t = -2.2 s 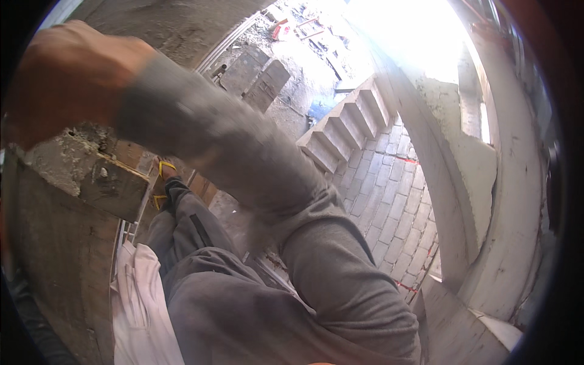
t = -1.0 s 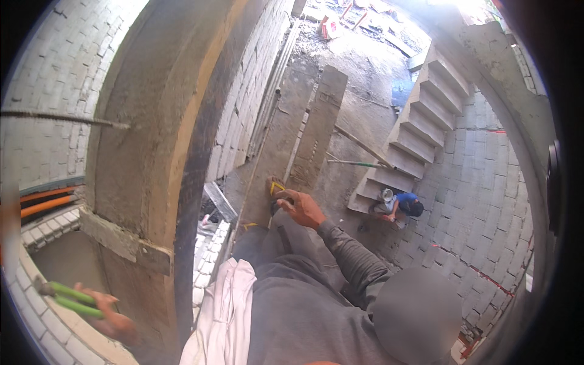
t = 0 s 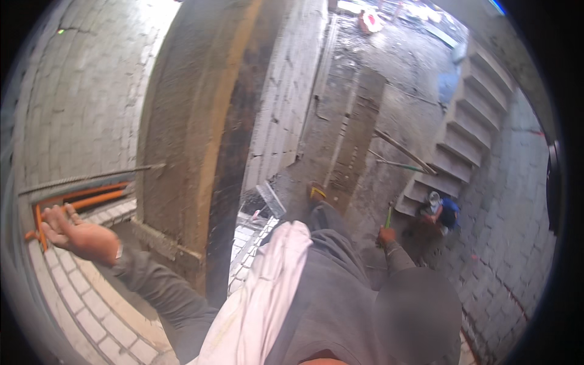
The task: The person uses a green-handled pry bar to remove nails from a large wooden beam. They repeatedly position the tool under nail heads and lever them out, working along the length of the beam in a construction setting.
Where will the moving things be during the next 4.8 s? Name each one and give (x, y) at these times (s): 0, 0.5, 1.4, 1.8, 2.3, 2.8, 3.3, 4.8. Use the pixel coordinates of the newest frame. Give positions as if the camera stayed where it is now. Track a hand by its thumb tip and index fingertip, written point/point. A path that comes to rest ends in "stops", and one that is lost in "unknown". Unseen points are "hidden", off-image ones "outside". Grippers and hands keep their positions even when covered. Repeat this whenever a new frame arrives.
green-handled pincers: (390, 219) (364, 217) (382, 180) (387, 167) (378, 127) (342, 71) (303, 16) (292, 10)
left hand: (59, 200)/(42, 214) (58, 164)/(63, 162) (60, 183)/(65, 185) (50, 204)/(69, 193) (51, 207)/(74, 195) (66, 238)/(77, 227) (69, 239)/(84, 235) (68, 254)/(78, 249)
right hand: (379, 223)/(377, 232) (358, 227)/(358, 233) (377, 188)/(375, 201) (384, 175)/(388, 187) (379, 143)/(384, 146) (346, 82)/(355, 88) (306, 20)/(309, 27) (301, 9)/(294, 17)

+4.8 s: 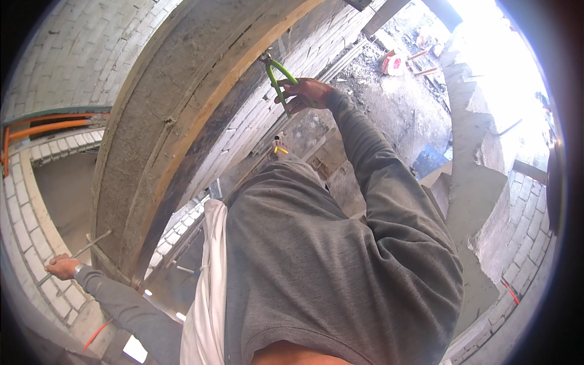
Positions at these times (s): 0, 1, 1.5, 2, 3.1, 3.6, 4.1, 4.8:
green-handled pincers: (278, 78) (277, 81) (267, 80) (263, 79) (264, 78) (282, 86) (294, 63) (301, 53)
right hand: (286, 86)/(277, 85) (282, 84)/(269, 96) (263, 93)/(258, 100) (258, 92)/(254, 98) (263, 94)/(268, 93) (279, 99)/(283, 101) (305, 75)/(308, 74) (312, 67)/(314, 63)

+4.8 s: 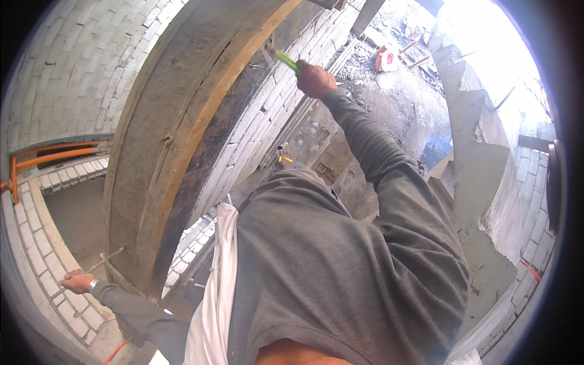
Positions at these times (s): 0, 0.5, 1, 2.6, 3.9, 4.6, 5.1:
green-handled pincers: (287, 61) (284, 69) (271, 73) (263, 80) (257, 83) (270, 85) (266, 79)
right hand: (299, 73)/(301, 68) (290, 85)/(295, 83) (277, 88)/(280, 85) (260, 101)/(262, 101) (248, 100)/(251, 106) (271, 98)/(275, 107) (266, 93)/(274, 95)

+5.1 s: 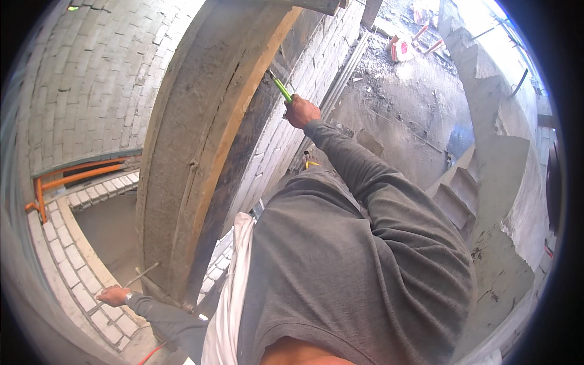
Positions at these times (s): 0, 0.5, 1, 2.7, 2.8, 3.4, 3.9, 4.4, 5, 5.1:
green-handled pincers: (283, 90) (279, 90) (279, 90) (279, 87) (280, 87) (288, 85) (290, 82) (297, 89) (305, 103) (327, 88)
right hand: (285, 104)/(293, 105) (282, 105)/(291, 106) (281, 105)/(288, 107) (277, 99)/(284, 109) (277, 100)/(283, 110) (295, 95)/(298, 97) (301, 98)/(303, 96) (306, 106)/(309, 107) (301, 121)/(307, 125) (313, 101)/(313, 110)

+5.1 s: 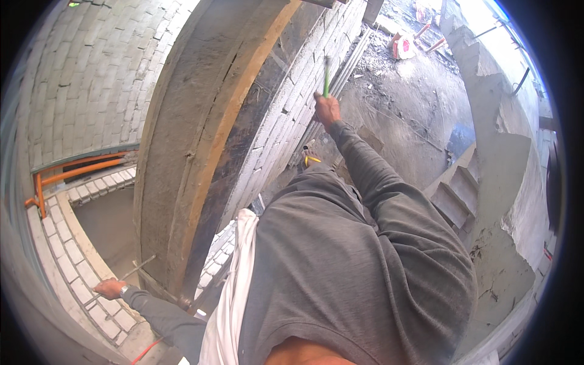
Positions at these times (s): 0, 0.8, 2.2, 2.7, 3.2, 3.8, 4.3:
green-handled pincers: (327, 82) (288, 97) (279, 89) (275, 98) (272, 105) (274, 104) (283, 97)
right hand: (312, 95)/(312, 104) (295, 111)/(299, 108) (290, 103)/(291, 101) (273, 113)/(284, 122) (269, 118)/(275, 123) (269, 115)/(273, 122) (297, 115)/(301, 114)

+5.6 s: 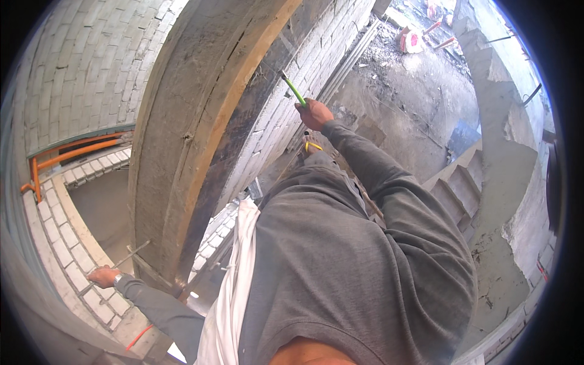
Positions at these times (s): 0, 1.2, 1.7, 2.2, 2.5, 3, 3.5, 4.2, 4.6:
green-handled pincers: (295, 92) (278, 82) (277, 82) (272, 101) (335, 93) (331, 106) (316, 124) (253, 165) (251, 182)
left hand: (91, 272)/(91, 268) (89, 274)/(95, 269) (95, 265)/(96, 263) (95, 259)/(94, 255) (95, 265)/(94, 267) (96, 266)/(96, 261) (94, 262)/(96, 256) (211, 195)/(198, 168) (227, 191)/(231, 184)
right hand: (295, 104)/(302, 107) (282, 97)/(290, 99) (281, 95)/(289, 99) (274, 116)/(278, 125) (323, 108)/(325, 117) (323, 124)/(322, 128) (307, 141)/(313, 143) (252, 181)/(264, 179) (258, 196)/(268, 189)

